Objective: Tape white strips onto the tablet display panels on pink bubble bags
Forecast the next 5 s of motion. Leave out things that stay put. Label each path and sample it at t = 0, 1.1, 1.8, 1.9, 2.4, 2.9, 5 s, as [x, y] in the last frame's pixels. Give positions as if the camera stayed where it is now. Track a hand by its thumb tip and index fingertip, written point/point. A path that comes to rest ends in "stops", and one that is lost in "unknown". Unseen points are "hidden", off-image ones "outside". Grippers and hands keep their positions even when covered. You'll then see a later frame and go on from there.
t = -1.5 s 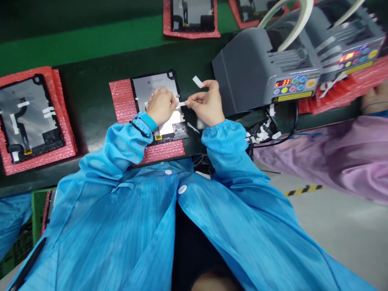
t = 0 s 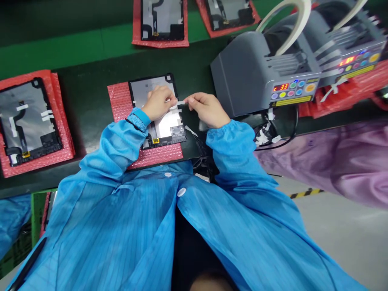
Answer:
tablet display panel: [157, 111] [157, 111] [156, 112] [156, 113] [148, 115] [145, 124] [23, 124]
pink bubble bag: [130, 121] [130, 121] [130, 121] [133, 138] [130, 143] [138, 136] [22, 130]
tablet display panel on pink bubble bag: [162, 18] [162, 18] [162, 18] [162, 18] [162, 18] [162, 18] [122, 15]
tablet display panel on pink bubble bag: [229, 13] [229, 13] [229, 13] [229, 13] [229, 13] [229, 13] [137, 56]
white tape strip: [177, 111] [177, 111] [177, 111] [177, 111] [166, 119] [43, 119] [43, 119]
white tape strip: [181, 103] [177, 106] [178, 107] [178, 107] [165, 115] [42, 114] [42, 114]
left hand: [175, 102]/[174, 105] [173, 105]/[171, 109] [158, 100]/[153, 97] [141, 102]/[134, 105] [122, 118]/[122, 120] [123, 132]/[122, 131] [120, 126]/[122, 130]
right hand: [183, 99]/[184, 105] [177, 104]/[179, 108] [186, 114]/[180, 109] [185, 112]/[180, 110] [170, 116]/[171, 119] [167, 114]/[166, 119] [134, 17]/[139, 13]

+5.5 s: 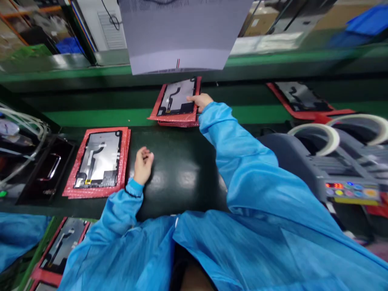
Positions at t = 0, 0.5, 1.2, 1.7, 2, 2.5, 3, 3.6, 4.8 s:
tablet display panel on pink bubble bag: [177, 98] [186, 170] stops
tablet display panel on pink bubble bag: [178, 121] [187, 208] hidden hidden hidden hidden hidden hidden hidden
white tape strip: hidden [330, 215] [349, 219] [186, 157] stops
white tape strip: hidden hidden hidden [327, 212] [327, 212] [327, 212] [334, 207] [378, 217] [231, 166]
white tape strip: hidden hidden hidden hidden hidden hidden hidden [332, 203] [212, 174]
left hand: [150, 154]/[146, 148] [166, 179]/[164, 163] [170, 168]/[164, 158] [182, 170]/[183, 162] [183, 171]/[185, 162] [180, 170]/[182, 159] [197, 175]/[202, 163] [210, 178]/[212, 172] [212, 173]/[202, 173]
right hand: [186, 99]/[189, 98] [205, 171]/[212, 179] [344, 220]/[346, 226] [188, 155]/[190, 159] [187, 155]/[187, 159] [206, 159]/[211, 162] [344, 202]/[332, 213] [355, 204]/[355, 215] [212, 171]/[230, 167]

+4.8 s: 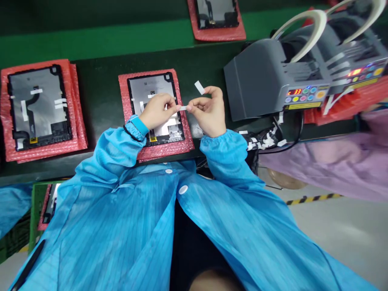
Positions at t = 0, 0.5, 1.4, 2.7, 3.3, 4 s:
white tape strip: [199, 87] [189, 91] [186, 91] [174, 104] stops
left hand: [181, 106]/[173, 110] [172, 107]/[168, 112] [171, 108]/[168, 113] [169, 101]/[167, 106] [168, 105]/[166, 108] [126, 115]/[125, 116]
right hand: [182, 102]/[200, 94] [175, 106]/[186, 93] [174, 107]/[183, 95] [177, 104]/[179, 106] [175, 105]/[183, 107] [180, 106]/[179, 108]

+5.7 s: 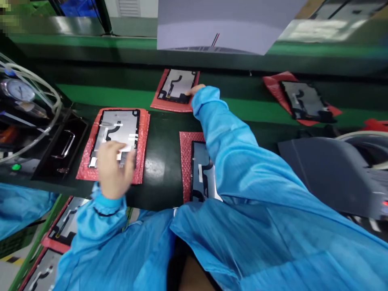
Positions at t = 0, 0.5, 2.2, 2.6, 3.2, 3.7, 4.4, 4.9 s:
tablet display panel on pink bubble bag: hidden [237, 134] [213, 164] [213, 164] hidden hidden hidden hidden
tablet display panel: [306, 101] [306, 101] hidden [229, 158] [257, 172] [215, 173] [220, 174] [220, 174]
pink bubble bag: [298, 99] [298, 99] hidden [206, 152] [205, 167] [212, 176] [216, 176] [216, 176]
white tape strip: hidden hidden hidden hidden outside outside outside [213, 158]
left hand: [131, 149]/[127, 146] [183, 127]/[184, 132] [187, 138]/[179, 129] [210, 154]/[212, 157] [194, 165]/[191, 163] [183, 171]/[180, 156] [209, 165]/[209, 162] [207, 172]/[209, 163]

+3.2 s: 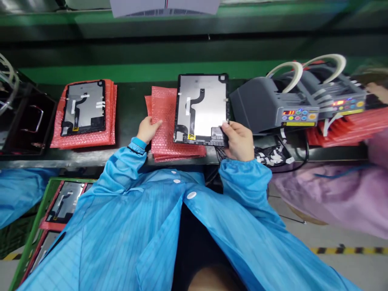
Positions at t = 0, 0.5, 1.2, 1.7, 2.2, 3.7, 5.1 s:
tablet display panel: [202, 109] [176, 123] stops
white tape strip: [283, 133] [283, 133] [285, 126] [174, 111] stops
white tape strip: hidden hidden hidden [276, 130] [276, 130] [322, 133] [214, 101]
white tape strip: hidden hidden hidden hidden hidden [289, 131] [197, 118]
left hand: [161, 122]/[159, 121] [153, 130]/[150, 119] [171, 117]/[173, 117] [172, 126]/[174, 120] [172, 126]/[175, 118] [204, 155]/[199, 145] [193, 117]/[188, 122]
right hand: [219, 123]/[218, 125] [196, 130]/[201, 138] [281, 128]/[277, 137] [175, 111]/[178, 114] [174, 111]/[175, 116] [319, 133]/[308, 140] [196, 114]/[210, 107]

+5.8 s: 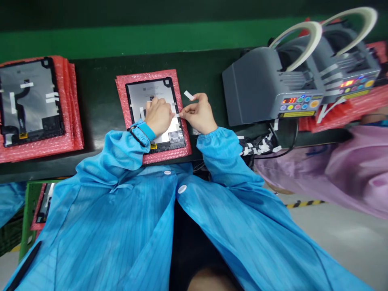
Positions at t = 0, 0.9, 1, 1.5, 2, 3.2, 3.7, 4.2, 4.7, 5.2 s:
tablet display panel: [30, 102] [30, 102] [30, 102] [30, 102] [30, 102] [11, 112] [23, 104] stops
tablet display panel: [155, 115] [155, 115] [155, 115] [155, 115] [155, 118] [9, 110] [23, 104] stops
pink bubble bag: [153, 117] [153, 117] [153, 117] [153, 117] [154, 120] [15, 118] [25, 110] stops
white tape strip: [151, 100] [151, 100] [151, 100] [151, 100] [151, 100] outside [18, 86] stops
white tape strip: [189, 95] [175, 108] [176, 108] [175, 111] [175, 110] [34, 102] [46, 95] stops
white tape strip: [176, 116] [175, 116] [175, 116] [175, 116] [175, 116] [34, 107] [47, 100] stops
white tape strip: [276, 124] [276, 124] [276, 124] [276, 124] [276, 124] [276, 124] [205, 104] [161, 92] [145, 95] [147, 95]
left hand: [173, 113]/[169, 116] [171, 105]/[167, 109] [171, 105]/[167, 110] [170, 109]/[167, 112] [132, 113]/[127, 116] outside [151, 95]/[148, 95] [147, 107]/[152, 103] [148, 108]/[154, 106] [147, 108]/[152, 98]
right hand: [176, 112]/[189, 102] [179, 103]/[185, 109] [176, 106]/[182, 109] [177, 111]/[179, 114] [176, 108]/[182, 110] [134, 112]/[143, 112] unknown

